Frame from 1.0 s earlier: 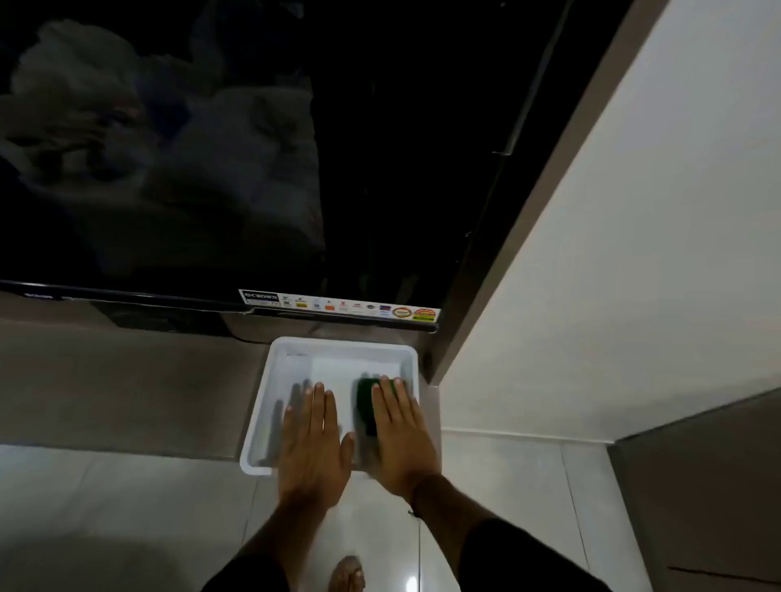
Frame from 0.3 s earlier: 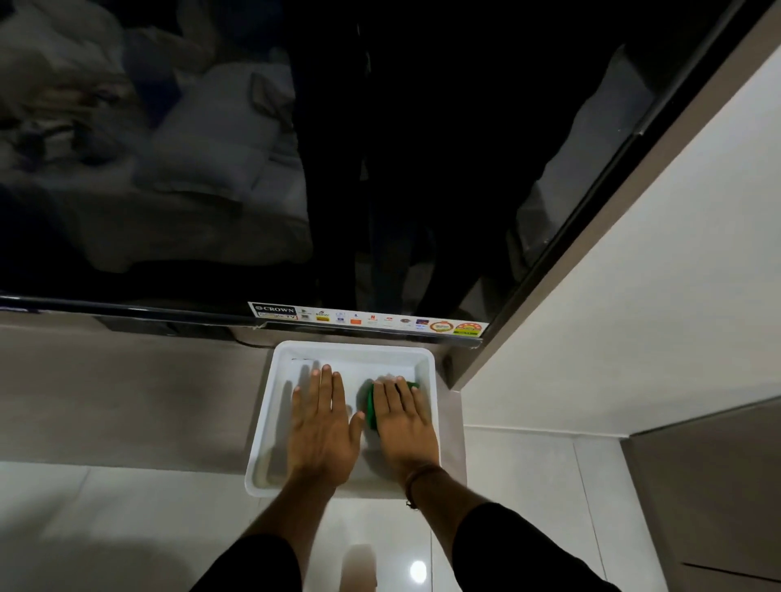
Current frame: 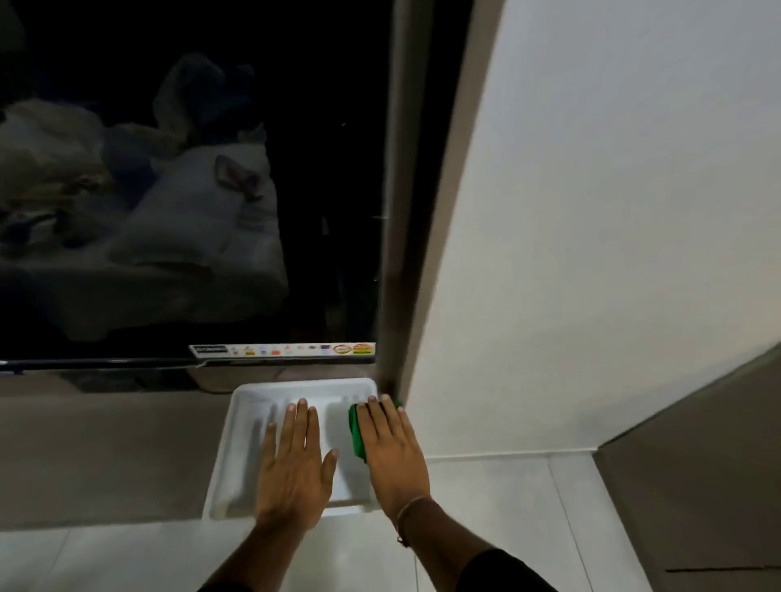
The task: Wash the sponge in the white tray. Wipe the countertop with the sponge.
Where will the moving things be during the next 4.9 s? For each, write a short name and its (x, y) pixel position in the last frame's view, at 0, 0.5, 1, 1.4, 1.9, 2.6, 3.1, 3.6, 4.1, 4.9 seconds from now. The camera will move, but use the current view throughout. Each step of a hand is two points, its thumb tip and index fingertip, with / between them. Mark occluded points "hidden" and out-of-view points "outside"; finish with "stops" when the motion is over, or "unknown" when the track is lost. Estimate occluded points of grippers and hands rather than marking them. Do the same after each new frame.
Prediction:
green sponge: (372, 430) (723, 528) outside outside outside outside outside outside outside outside
left hand: (333, 442)/(308, 410) (724, 544)/(642, 470) outside outside outside outside outside outside outside outside
right hand: (363, 466)/(363, 412) (738, 555)/(757, 500) outside outside outside outside outside outside outside outside

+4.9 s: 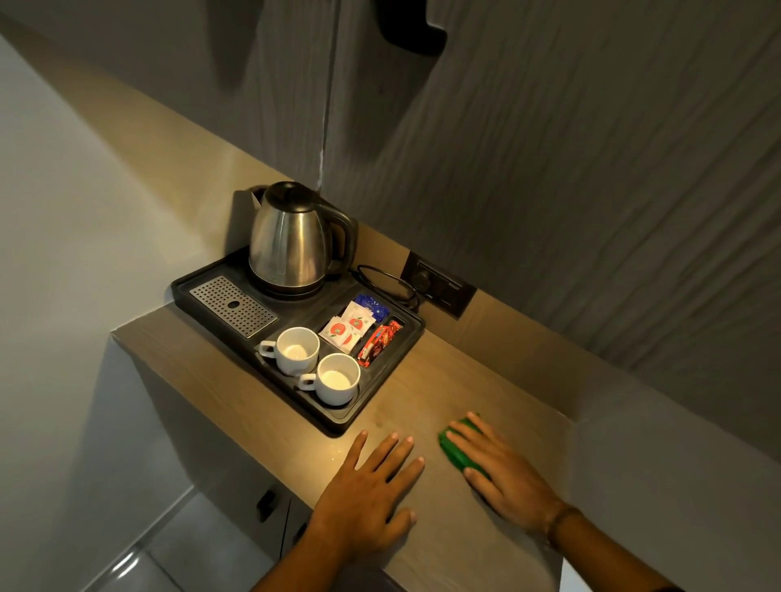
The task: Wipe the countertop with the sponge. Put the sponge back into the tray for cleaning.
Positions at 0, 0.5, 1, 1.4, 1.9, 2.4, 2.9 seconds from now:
green sponge: (463, 448) (481, 508) (461, 547) (422, 588) outside hidden hidden
left hand: (416, 507)/(422, 455) (414, 507)/(421, 454) (399, 519)/(398, 457) outside/(197, 587) unknown
right hand: (469, 458)/(456, 422) (474, 527)/(475, 481) (434, 565)/(456, 502) outside/(397, 554) outside unknown

